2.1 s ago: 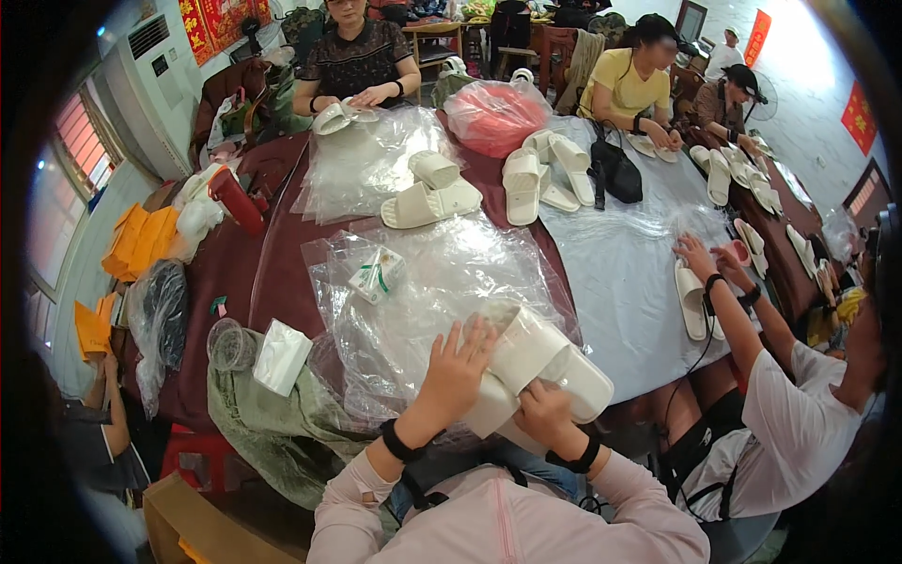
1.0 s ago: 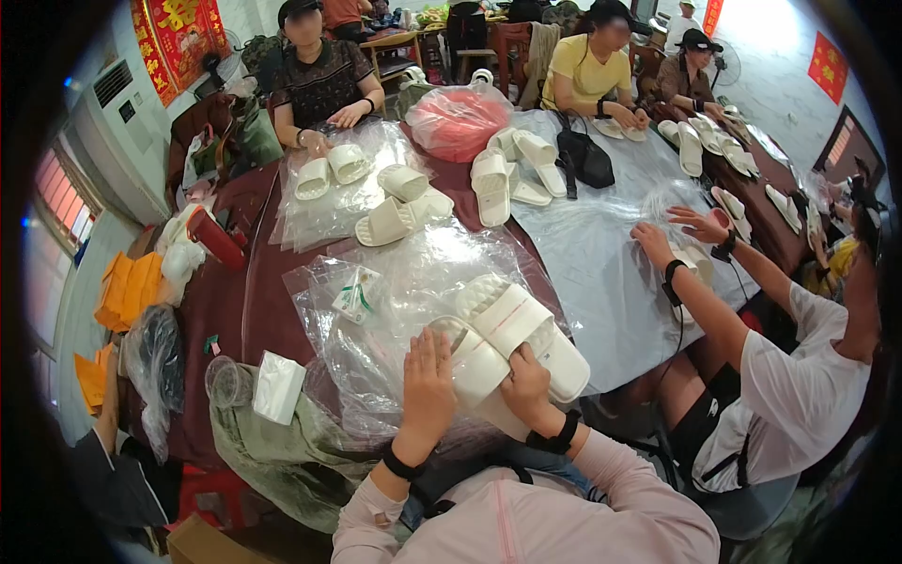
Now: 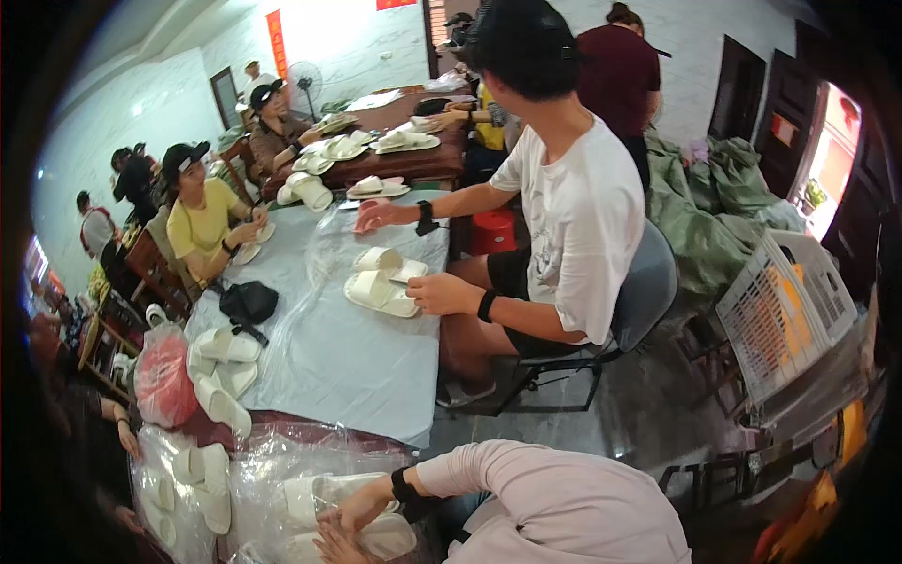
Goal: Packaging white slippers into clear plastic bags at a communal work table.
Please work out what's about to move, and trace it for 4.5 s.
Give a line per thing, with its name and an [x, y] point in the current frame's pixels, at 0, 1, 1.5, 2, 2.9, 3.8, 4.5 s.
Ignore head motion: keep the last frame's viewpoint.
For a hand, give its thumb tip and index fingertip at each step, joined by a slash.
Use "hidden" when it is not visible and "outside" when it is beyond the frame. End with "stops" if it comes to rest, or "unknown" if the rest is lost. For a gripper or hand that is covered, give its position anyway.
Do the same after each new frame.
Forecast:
pair of white slippers: [345, 519] [306, 496] [330, 478] [327, 495] [332, 510] [271, 543] outside
clear plastic bag: [324, 501] [293, 516] [322, 494] [332, 503] [347, 512] [285, 557] outside
left hand: [355, 537]/[330, 523] [360, 554]/[334, 555] [351, 549]/[326, 547] [348, 533]/[348, 516] [350, 539]/[342, 532] outside unknown
right hand: [353, 541]/[330, 539] [285, 497]/[289, 498] [326, 459]/[321, 459] [333, 490]/[328, 488] [425, 504]/[375, 500] [312, 452]/[301, 448] [375, 489]/[345, 483]

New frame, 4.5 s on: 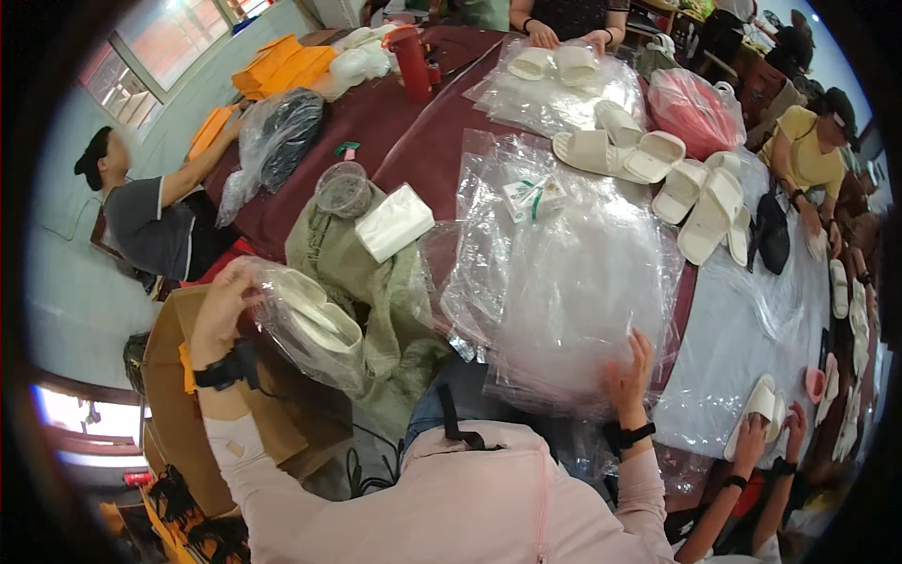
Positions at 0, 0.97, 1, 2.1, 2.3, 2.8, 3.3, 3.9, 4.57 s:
bundle of labels with green tie: [534, 199] [534, 199] [534, 199] [534, 199] [533, 195] [535, 194] [574, 212] [560, 199] [542, 180]
left hand: [247, 269]/[258, 263] [496, 342]/[490, 336] [547, 352]/[545, 346] [580, 270]/[581, 264] [563, 225]/[563, 207] [533, 218]/[516, 180] [577, 222]/[562, 205] [555, 219]/[540, 191] [543, 300]/[557, 259]
right hand: [611, 362]/[630, 336] [591, 367]/[601, 354] [591, 368]/[599, 356] [627, 291]/[640, 269] [604, 294]/[623, 269] [591, 270]/[621, 231] [562, 254]/[572, 229] [619, 250]/[640, 232] [603, 284]/[621, 258]

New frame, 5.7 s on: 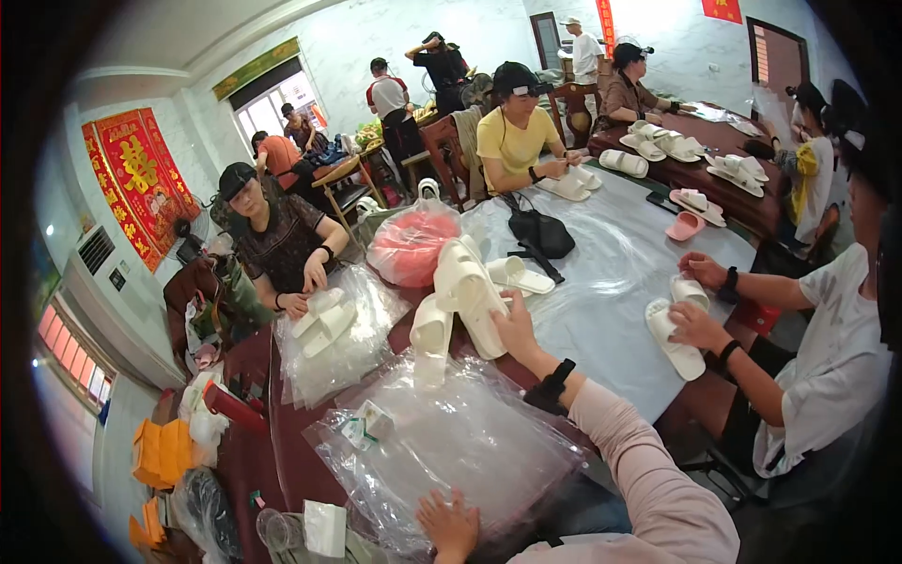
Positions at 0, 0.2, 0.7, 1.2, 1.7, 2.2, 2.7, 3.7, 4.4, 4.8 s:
pair of white slippers: [462, 303] [475, 304] [482, 254] [484, 353] [491, 412] [498, 419] [406, 315] stops
pair of white slippers: [681, 327] [681, 327] [681, 327] [681, 327] [681, 327] [681, 327] [681, 327] [572, 371] [473, 537] [468, 547]
left hand: [478, 509]/[455, 489] [478, 503]/[457, 481] [479, 505]/[457, 483] [487, 503]/[486, 476] [488, 504]/[488, 482] [491, 502]/[491, 480] [490, 507]/[491, 482] [481, 506]/[479, 480] [463, 505]/[463, 491] [445, 491]/[448, 484]
right hand: [498, 309]/[506, 295] [510, 290]/[518, 273] [511, 249]/[511, 230] [548, 338]/[548, 319] [536, 399]/[534, 386] [503, 438]/[501, 423] [416, 321]/[408, 317] [585, 367]/[582, 356] [524, 519]/[502, 515] [516, 530]/[496, 522]

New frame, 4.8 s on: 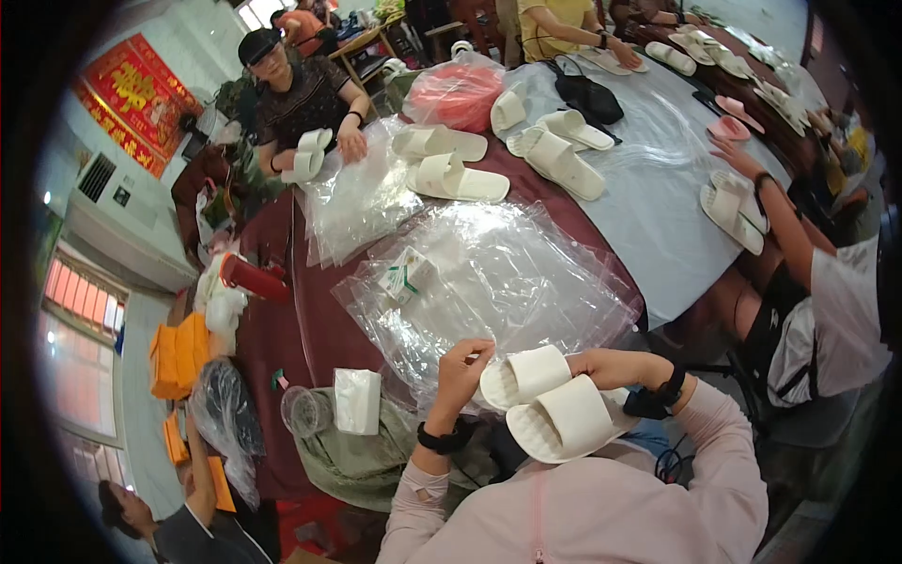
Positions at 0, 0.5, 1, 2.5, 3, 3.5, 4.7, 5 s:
pair of white slippers: [550, 403] [541, 379] [535, 318] [507, 294] [534, 305] [523, 306] [547, 303] [515, 258]
clear plastic bag: [493, 303] [488, 306] [505, 310] [509, 310] [529, 319] [523, 323] [519, 255] [522, 291]
left hand: [489, 350]/[491, 343] [460, 344]/[461, 337] [511, 346]/[513, 332] [500, 335]/[471, 312] [558, 387]/[520, 352] [493, 356]/[489, 341] [376, 255]/[397, 260] [443, 366]/[457, 366]
right hand: [567, 396]/[545, 386] [545, 376]/[522, 367] [525, 335]/[527, 324] [537, 249]/[527, 223] [542, 318]/[534, 287] [559, 379]/[540, 326] [612, 168]/[602, 159] [617, 311]/[602, 303]

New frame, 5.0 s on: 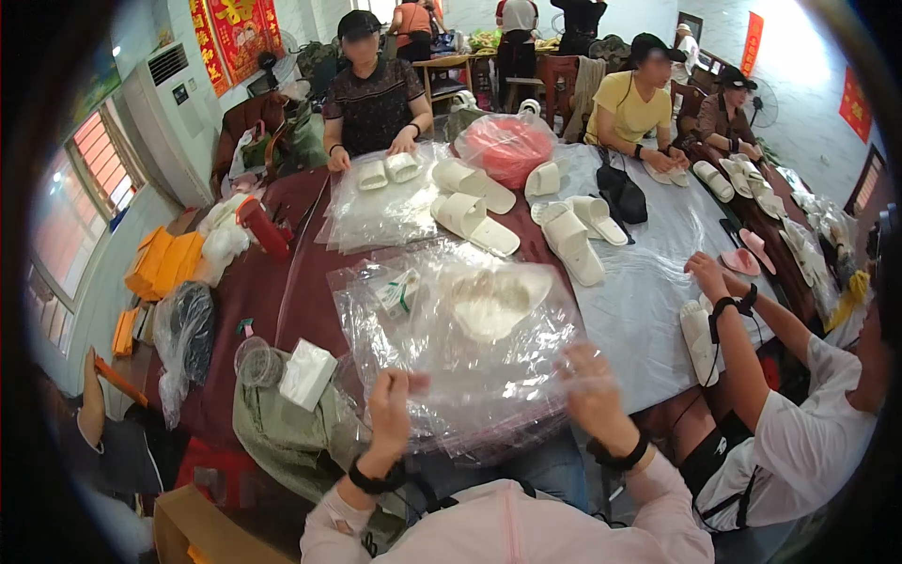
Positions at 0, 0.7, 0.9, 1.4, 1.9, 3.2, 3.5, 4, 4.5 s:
pair of white slippers: [496, 303] [487, 322] [486, 322] [486, 322] [487, 326] [488, 322] [491, 322] [492, 326] [484, 327]
clear plastic bag: [493, 338] [488, 356] [485, 353] [484, 352] [482, 356] [483, 351] [484, 344] [489, 345] [481, 346]
left hand: [398, 373]/[410, 379] [435, 418]/[440, 419] [438, 416]/[444, 422] [418, 401]/[424, 393] [428, 414]/[432, 409] [442, 402]/[433, 390] [441, 406]/[432, 394] [475, 414]/[462, 389] [449, 406]/[456, 388]
right hand: [571, 386]/[560, 373] [567, 404]/[566, 417] [549, 408]/[548, 418] [565, 383]/[555, 379] [564, 394]/[562, 391] [497, 412]/[502, 372] [468, 405]/[458, 377] [489, 403]/[486, 391] [515, 400]/[511, 383]

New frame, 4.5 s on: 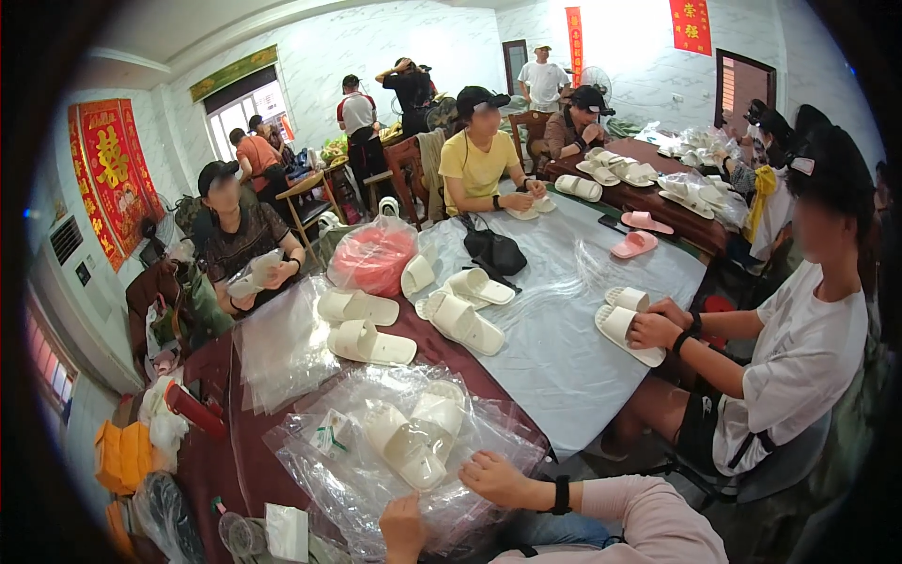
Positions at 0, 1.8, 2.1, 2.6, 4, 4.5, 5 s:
pair of white slippers: [414, 437] [421, 449] [422, 445] [422, 440] [454, 422] [439, 432] [422, 448]
clear plastic bag: [420, 454] [421, 461] [422, 455] [425, 447] [459, 429] [446, 438] [425, 455]
left hand: [419, 515]/[417, 498] [402, 560]/[404, 556] outside outside outside unknown
right hand: [476, 485]/[463, 473] [460, 492]/[451, 480] [464, 486]/[458, 467] [464, 470]/[462, 453] [506, 416]/[504, 403] [489, 424]/[482, 410] [473, 453]/[468, 435]

